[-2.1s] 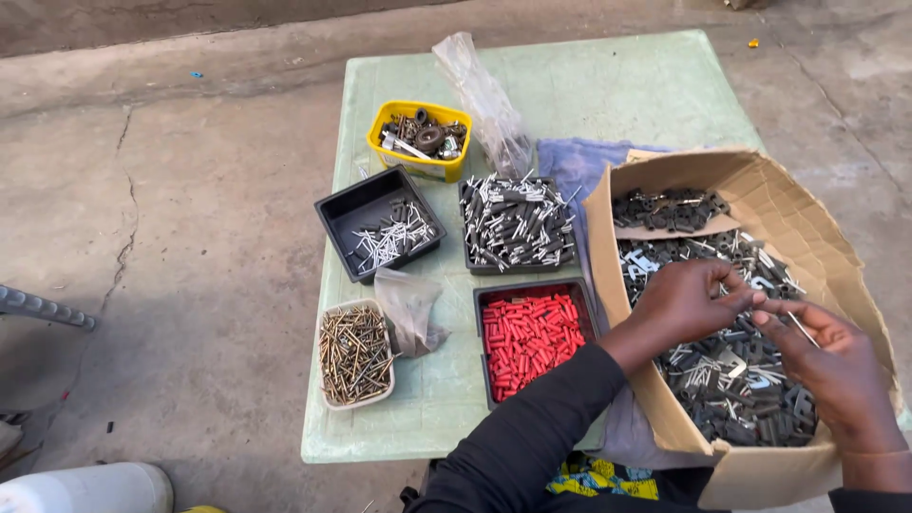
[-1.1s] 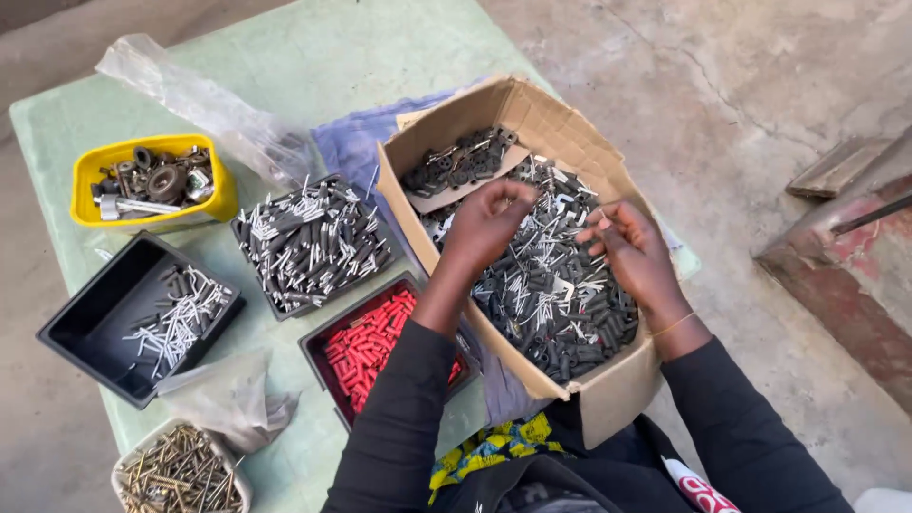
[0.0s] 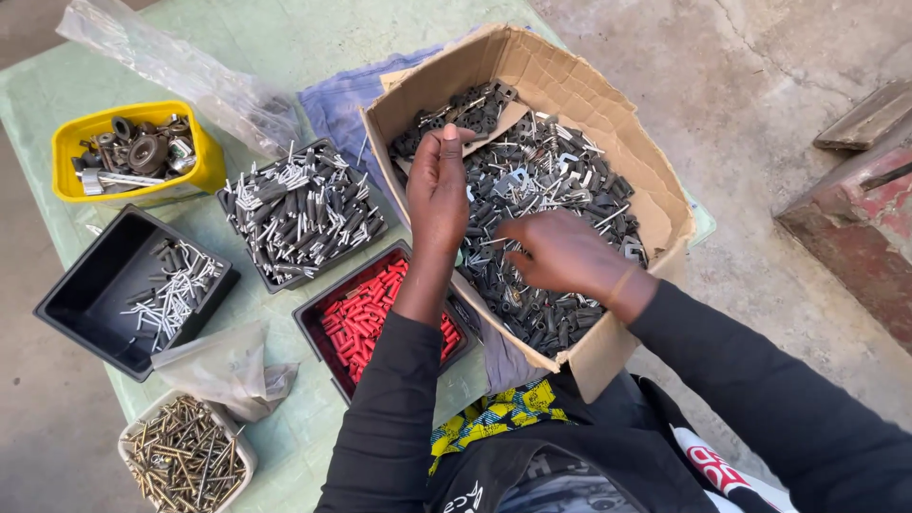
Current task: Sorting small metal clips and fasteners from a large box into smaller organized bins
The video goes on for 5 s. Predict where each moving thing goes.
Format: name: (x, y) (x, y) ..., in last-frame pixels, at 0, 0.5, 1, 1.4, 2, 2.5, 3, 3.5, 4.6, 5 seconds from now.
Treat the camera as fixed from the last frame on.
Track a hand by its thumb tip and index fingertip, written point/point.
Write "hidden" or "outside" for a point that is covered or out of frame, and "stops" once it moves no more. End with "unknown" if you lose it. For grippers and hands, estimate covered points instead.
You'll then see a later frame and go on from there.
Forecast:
long thin silver screw: (497, 241) (485, 247) (560, 189) hidden hidden hidden hidden hidden hidden hidden
red wall plug: hidden hidden hidden hidden (555, 308) (555, 308) (534, 270) (511, 228) (515, 188) hidden
left hand: (447, 128)/(470, 133) (452, 128)/(478, 135) (528, 206)/(528, 202) (513, 195)/(513, 190) (518, 199)/(516, 198) (517, 201)/(515, 199) (517, 199)/(515, 199) (522, 168)/(528, 237) (512, 193)/(519, 209) (515, 194)/(517, 211)
right hand: (509, 253)/(505, 242) (492, 256)/(496, 250) (548, 205)/(547, 201) (582, 280)/(577, 275) (588, 293)/(587, 293) (565, 286)/(557, 283) (560, 317)/(558, 317) (556, 204)/(539, 196) (550, 249)/(545, 255) (542, 259)/(543, 264)

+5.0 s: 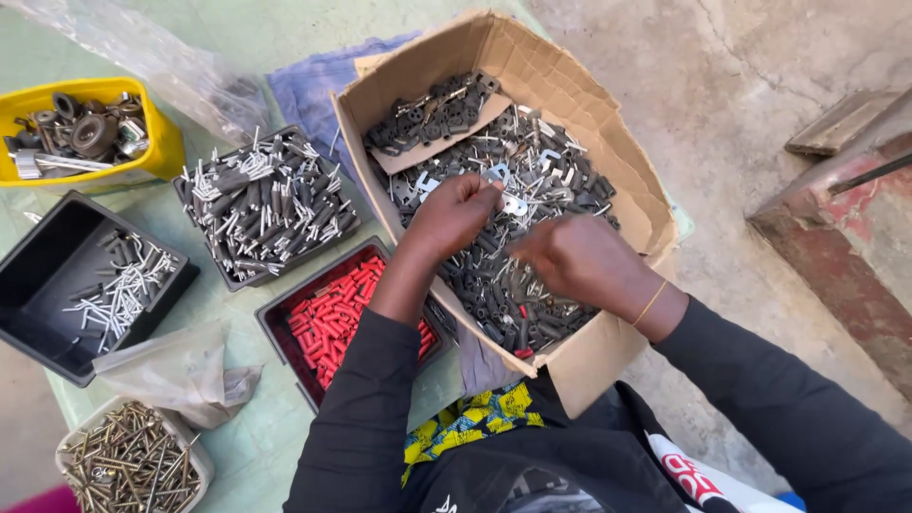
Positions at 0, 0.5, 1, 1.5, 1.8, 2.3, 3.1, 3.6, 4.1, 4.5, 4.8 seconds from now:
long thin silver screw: hidden hidden hidden hidden (577, 208) (529, 215) (554, 179) (545, 186) (536, 194) (539, 196) (545, 201)
red wall plug: (523, 311) (523, 311) (506, 290) (490, 273) hidden hidden hidden hidden hidden hidden hidden
left hand: (495, 193)/(497, 210) (499, 194)/(499, 209) (496, 193)/(497, 209) (501, 179)/(508, 233) (499, 194)/(498, 223) (509, 221)/(508, 228) (497, 202)/(501, 194) (504, 193)/(511, 190) (510, 197)/(517, 194) (509, 198)/(518, 199) (510, 202)/(520, 205)
right hand: (522, 261)/(522, 266) (535, 244)/(525, 243) (535, 293)/(525, 286) (517, 269)/(513, 244) (581, 205)/(564, 176) (533, 214)/(511, 196) (540, 204)/(544, 197) (554, 196)/(546, 191) (540, 200)/(529, 200) stops

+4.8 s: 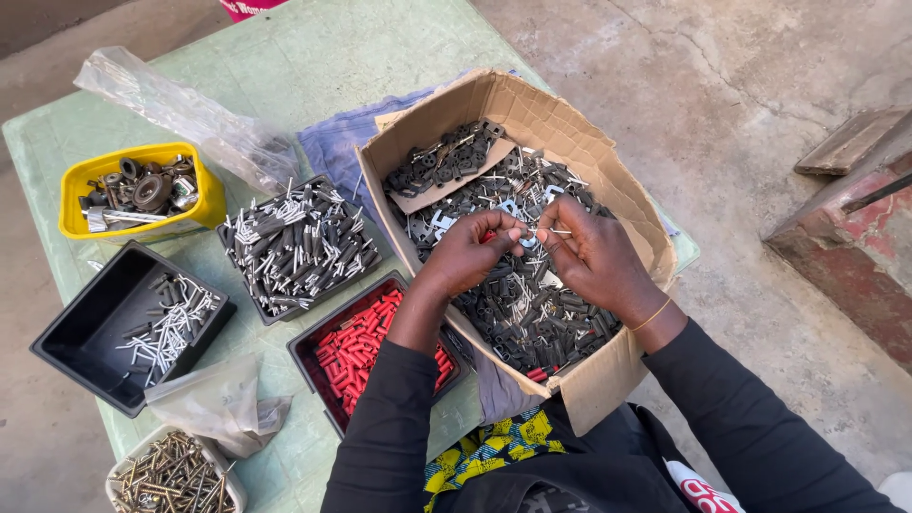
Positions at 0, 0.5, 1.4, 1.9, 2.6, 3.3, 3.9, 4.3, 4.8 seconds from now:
long thin silver screw: (550, 231) (549, 233) (549, 231) (542, 228) (551, 219) (555, 222) (577, 215) (557, 226) (543, 219)
red wall plug: (489, 237) hidden hidden hidden hidden (481, 226) (471, 224) (477, 225) (485, 225)
small dark metal fastener: hidden hidden hidden hidden (517, 219) (533, 224) (553, 214) (536, 230) (532, 219)
left hand: (519, 233)/(528, 235) (511, 220)/(526, 237) (510, 219)/(522, 243) (511, 215)/(519, 243) (510, 209)/(520, 222) (526, 234)/(523, 224) (515, 220)/(512, 211) (534, 239)/(531, 222) (526, 225)/(527, 214)
right hand: (543, 233)/(538, 232) (541, 232)/(536, 236) (537, 231)/(534, 237) (537, 228)/(528, 228) (536, 225)/(534, 208) (539, 226)/(536, 214) (557, 217)/(554, 204) (540, 233)/(538, 216) (553, 223)/(540, 214)

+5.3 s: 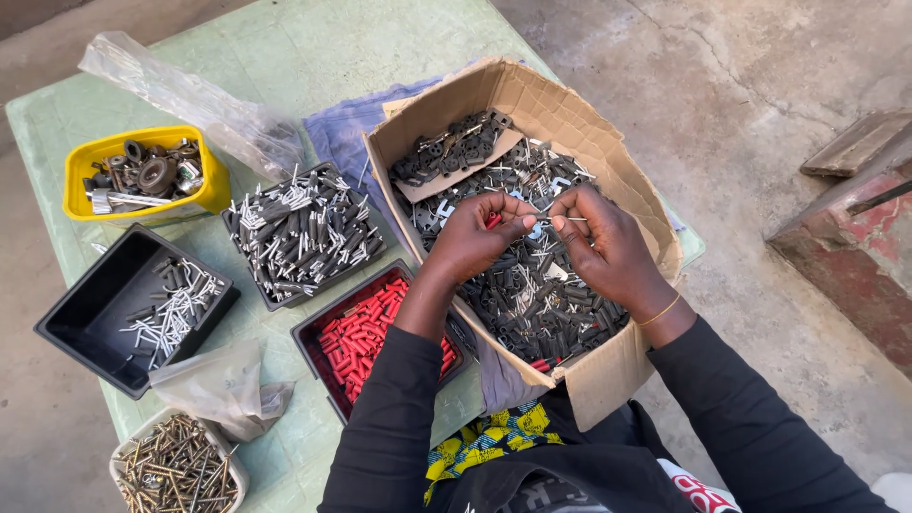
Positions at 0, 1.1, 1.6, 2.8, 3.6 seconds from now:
long thin silver screw: (564, 218) (562, 219) (565, 220) hidden (542, 313)
left hand: (534, 222)/(536, 214) (531, 223)/(532, 217) (534, 227)/(534, 223) (504, 190)/(508, 202) (480, 186)/(504, 193)
right hand: (558, 214)/(549, 214) (556, 217)/(549, 221) (551, 224)/(543, 218) (562, 297)/(568, 297) (557, 329)/(558, 323)

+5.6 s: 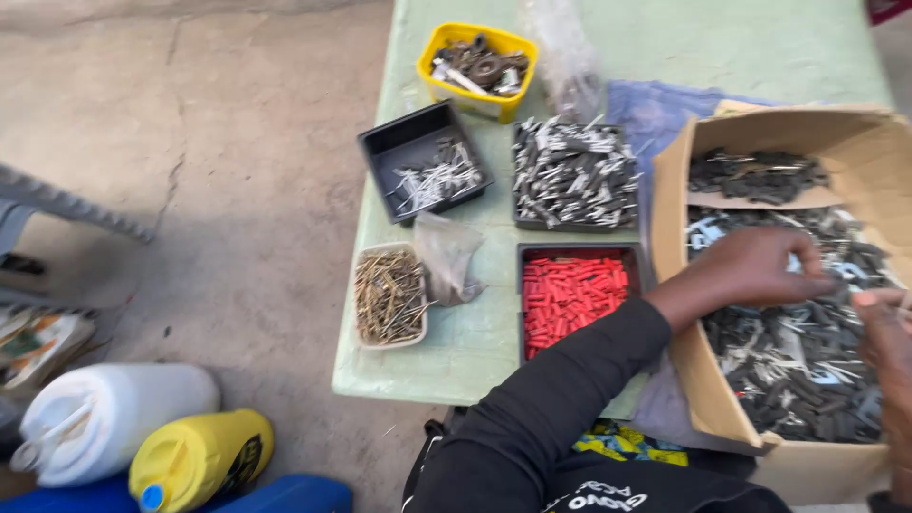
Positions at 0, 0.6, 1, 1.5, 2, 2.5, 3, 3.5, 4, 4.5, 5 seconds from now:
long thin silver screw: hidden (903, 316) (901, 315) outside (833, 397) (810, 389) (789, 381) (788, 383) (766, 372) hidden hidden
left hand: (833, 289)/(816, 283) (513, 65)/(502, 78) (590, 179)/(607, 198) (755, 303)/(753, 276) (822, 305)/(829, 301) (817, 292)/(834, 290) (819, 288)/(838, 288) (819, 290)/(836, 290) (814, 290)/(838, 290) (806, 302)/(805, 322) (797, 295)/(812, 311)
right hand: (866, 297)/(868, 301) (862, 309)/(866, 302) (884, 310)/(870, 308) outside (830, 399)/(828, 403) (785, 390)/(785, 399) (782, 391)/(779, 395) (781, 391)/(777, 399) (757, 382)/(757, 384) (878, 356)/(874, 359) (874, 369)/(888, 377)

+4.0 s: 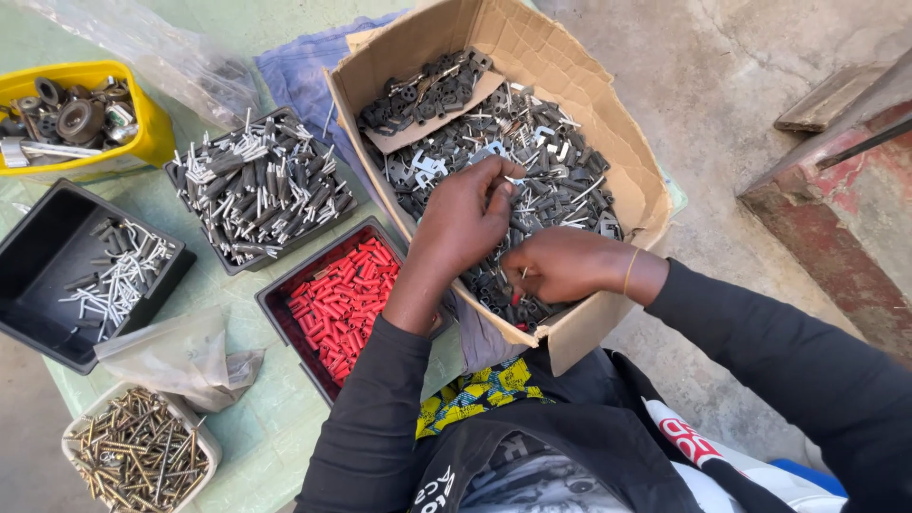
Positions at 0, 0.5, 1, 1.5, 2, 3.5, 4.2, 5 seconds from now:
red wall plug: hidden hidden (557, 273) (557, 273) (544, 224) (511, 176) hidden hidden
left hand: (505, 189)/(522, 178) (509, 200)/(522, 215) (497, 202)/(518, 205) (500, 196)/(514, 205) (504, 192)/(515, 196) (519, 190)/(517, 182) (496, 163)/(506, 158) (499, 193)/(505, 170)
right hand: (523, 285)/(526, 285) (576, 214)/(576, 217) (582, 223)/(596, 220) (594, 221)/(596, 216) (562, 223)/(570, 221) (528, 168)/(522, 161) (531, 217)/(538, 204) (532, 200)/(526, 189)

